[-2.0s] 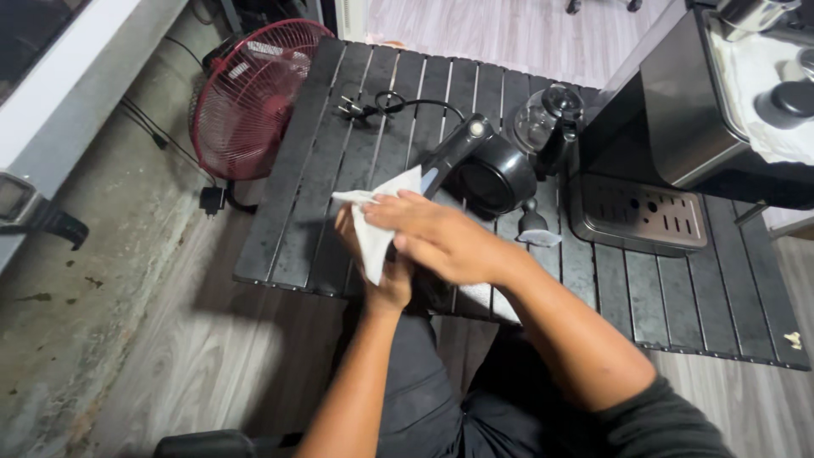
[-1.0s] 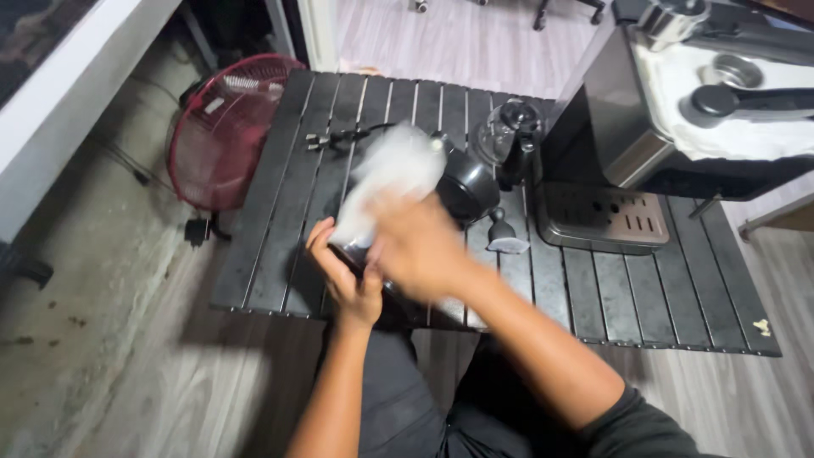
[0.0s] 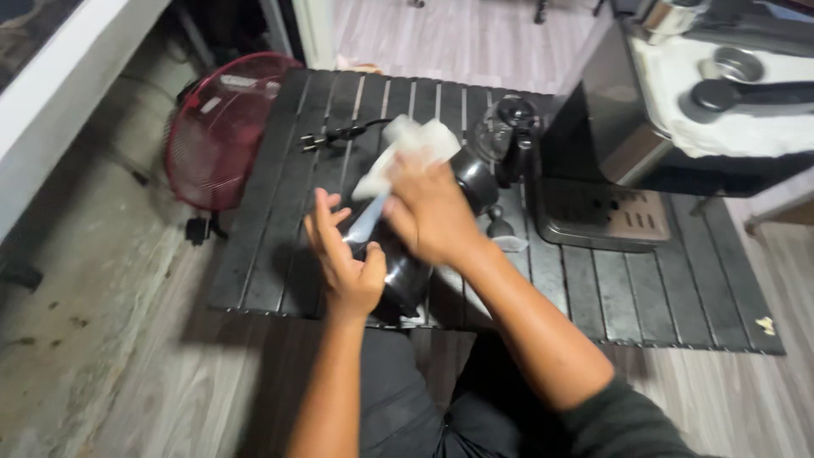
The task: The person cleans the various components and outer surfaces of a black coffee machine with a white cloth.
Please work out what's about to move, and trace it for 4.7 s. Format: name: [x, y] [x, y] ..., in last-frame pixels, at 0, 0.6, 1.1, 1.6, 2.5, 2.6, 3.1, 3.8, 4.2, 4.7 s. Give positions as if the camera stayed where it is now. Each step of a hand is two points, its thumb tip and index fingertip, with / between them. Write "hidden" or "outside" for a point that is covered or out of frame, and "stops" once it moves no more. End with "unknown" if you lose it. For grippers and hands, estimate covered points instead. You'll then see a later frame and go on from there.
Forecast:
white cloth: [410, 153] [432, 147] [479, 131] [410, 144] [412, 171] [412, 155] [397, 172] [405, 150] [423, 148] [360, 196]
left hand: [374, 241]/[318, 191] [370, 251]/[329, 203] [375, 250]/[334, 199] [371, 242]/[340, 209] [354, 238]/[358, 224] [356, 238]/[358, 228] [355, 241]/[356, 228] [355, 243]/[345, 226] [351, 240]/[343, 207] [346, 235]/[342, 199]
right hand: [386, 209]/[384, 168] [410, 210]/[423, 172] [435, 183]/[456, 149] [396, 197]/[391, 160] [385, 235]/[389, 185] [384, 227]/[388, 177] [383, 224]/[370, 191] [399, 207]/[390, 173] [419, 203]/[414, 173] [391, 257]/[373, 224]

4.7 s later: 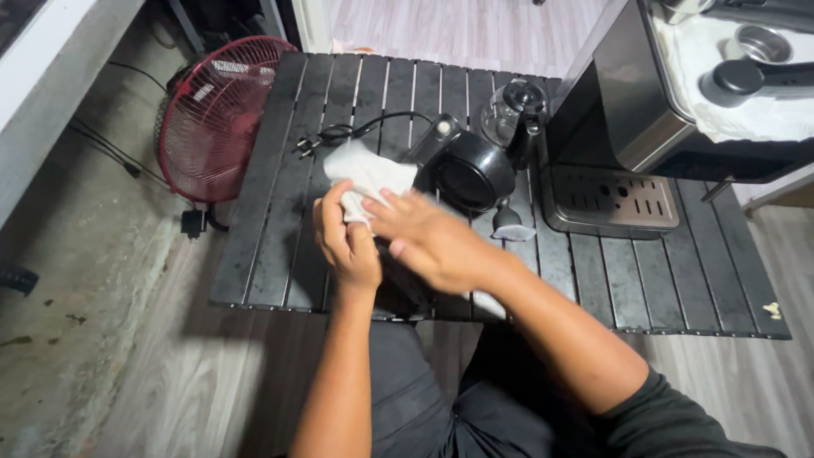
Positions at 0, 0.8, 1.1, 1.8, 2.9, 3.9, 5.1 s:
white cloth: [366, 178] [403, 198] [428, 194] [437, 128] [527, 185] [464, 147] [465, 140]
left hand: [353, 218]/[348, 181] [360, 213]/[366, 197] [355, 212]/[365, 197] [359, 216]/[369, 201] [423, 195]/[415, 150] [424, 198]/[414, 153] [425, 202]/[406, 145]
right hand: [399, 240]/[380, 207] [407, 270]/[393, 232] [420, 263]/[413, 221] [416, 186]/[425, 149] [504, 232]/[510, 209] [476, 179]/[479, 147] [469, 183]/[467, 147]

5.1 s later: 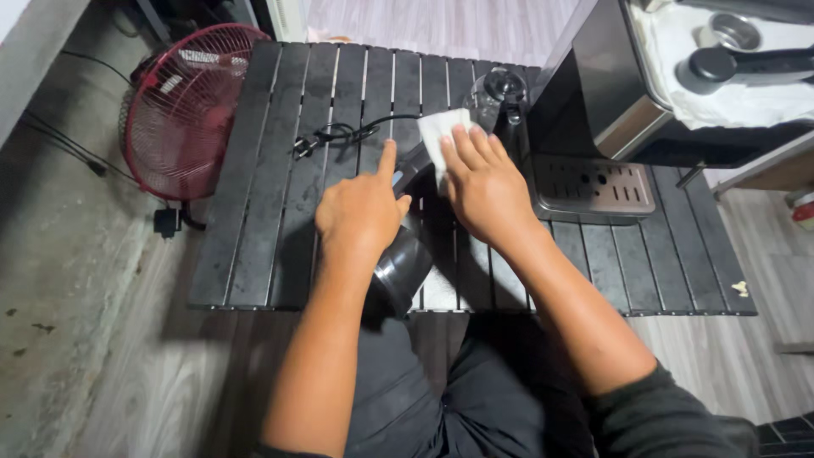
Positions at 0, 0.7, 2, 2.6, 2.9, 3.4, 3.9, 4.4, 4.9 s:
black drip coffee maker: [407, 210] [409, 211] [407, 210] [401, 209] [399, 210] [391, 207] stops
white cloth: [445, 137] [460, 148] [487, 150] [422, 249] [398, 233] [395, 251] [411, 263] [397, 271] [412, 253]
left hand: [407, 203]/[385, 144] [405, 197]/[392, 151] [399, 196]/[384, 148] [398, 174]/[380, 153] [392, 175]/[380, 159] [389, 170]/[375, 155] [386, 171]/[373, 157] [385, 170]/[370, 158] [382, 162]/[368, 154]
right hand: [452, 181]/[447, 145] [446, 201]/[453, 158] [456, 192]/[488, 159] [438, 290]/[409, 258] [401, 258]/[390, 221] [386, 312]/[367, 263] [413, 331]/[404, 276] [402, 332]/[402, 271] [399, 310]/[428, 252]

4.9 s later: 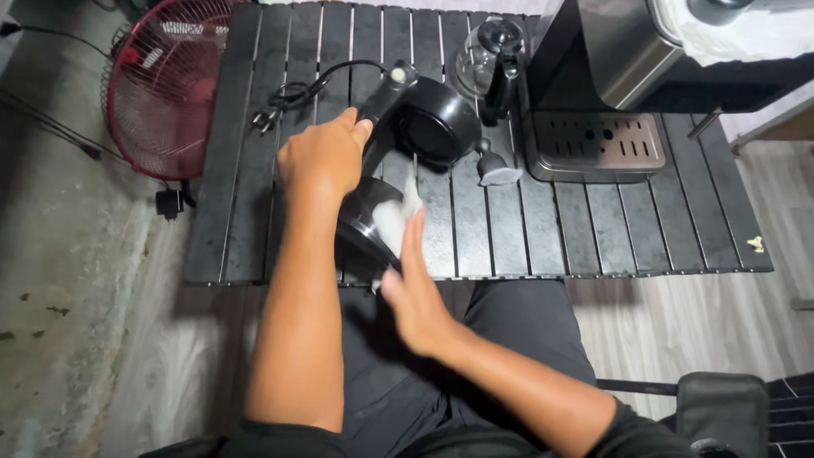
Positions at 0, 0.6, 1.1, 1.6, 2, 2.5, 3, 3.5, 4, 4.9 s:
black drip coffee maker: [382, 165] [393, 141] [377, 145] [379, 143] [376, 154] [382, 150] [364, 138] [363, 147] [362, 147] [377, 175]
white cloth: [399, 216] [376, 170] [413, 180] [357, 174] [409, 188] [399, 173] [394, 206] [403, 193] [403, 167] [383, 155]
left hand: [366, 122]/[352, 114] [333, 133]/[344, 130] [301, 159]/[327, 143] [312, 170]/[332, 159] [307, 170]/[338, 155] [310, 173]/[338, 156] [270, 175]/[310, 152] [272, 182]/[310, 159] [271, 183]/[306, 160] [362, 192]/[339, 168]
right hand: [388, 275]/[417, 215] [374, 220]/[376, 184] [356, 249]/[394, 184] [388, 239]/[365, 189] [395, 266]/[397, 209] [388, 265]/[401, 208] [384, 278]/[390, 210] [395, 280]/[396, 227] [401, 244]/[399, 196] [404, 212]/[378, 179]

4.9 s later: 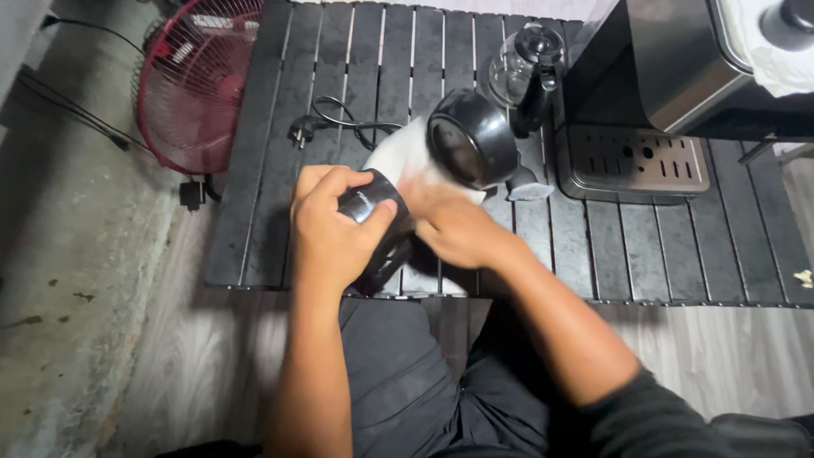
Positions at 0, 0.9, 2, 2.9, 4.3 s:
black drip coffee maker: [407, 188] [416, 186] [415, 183] [413, 188] [380, 162]
white cloth: [410, 163] [439, 204] [427, 205] [441, 203] [480, 147]
left hand: [390, 205]/[368, 179] [391, 204]/[371, 181] [389, 195]/[368, 173] [389, 193]/[365, 168] [375, 65]/[337, 31]
right hand: [428, 223]/[403, 187] [443, 255]/[419, 211] [427, 278]/[424, 216] [414, 268]/[435, 208] [444, 195]/[467, 140]

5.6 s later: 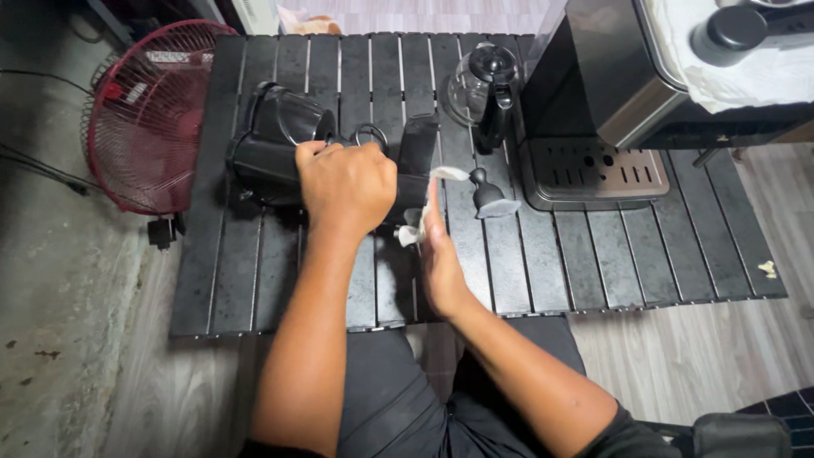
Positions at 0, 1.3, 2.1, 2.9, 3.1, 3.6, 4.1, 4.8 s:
black drip coffee maker: [331, 165] [327, 179] [328, 205] [321, 191] [330, 198] [336, 196] [347, 201] [346, 204]
white cloth: [426, 206] [410, 152] [451, 190] [388, 251] [407, 271] [394, 265] [418, 283] [383, 273]
left hand: [383, 155]/[374, 172] [378, 169]/[370, 185] [370, 227]/[366, 235] [340, 248]/[348, 210] [342, 242]/[364, 227] [346, 245]/[371, 242] [351, 247]/[377, 246] [352, 245]/[370, 245]
right hand: [436, 215]/[429, 170] [417, 189]/[399, 160] [444, 133]/[432, 158] [372, 287]/[394, 225] [427, 261]/[413, 224] [431, 312]/[401, 244] [442, 240]/[416, 221] [378, 321]/[374, 257]

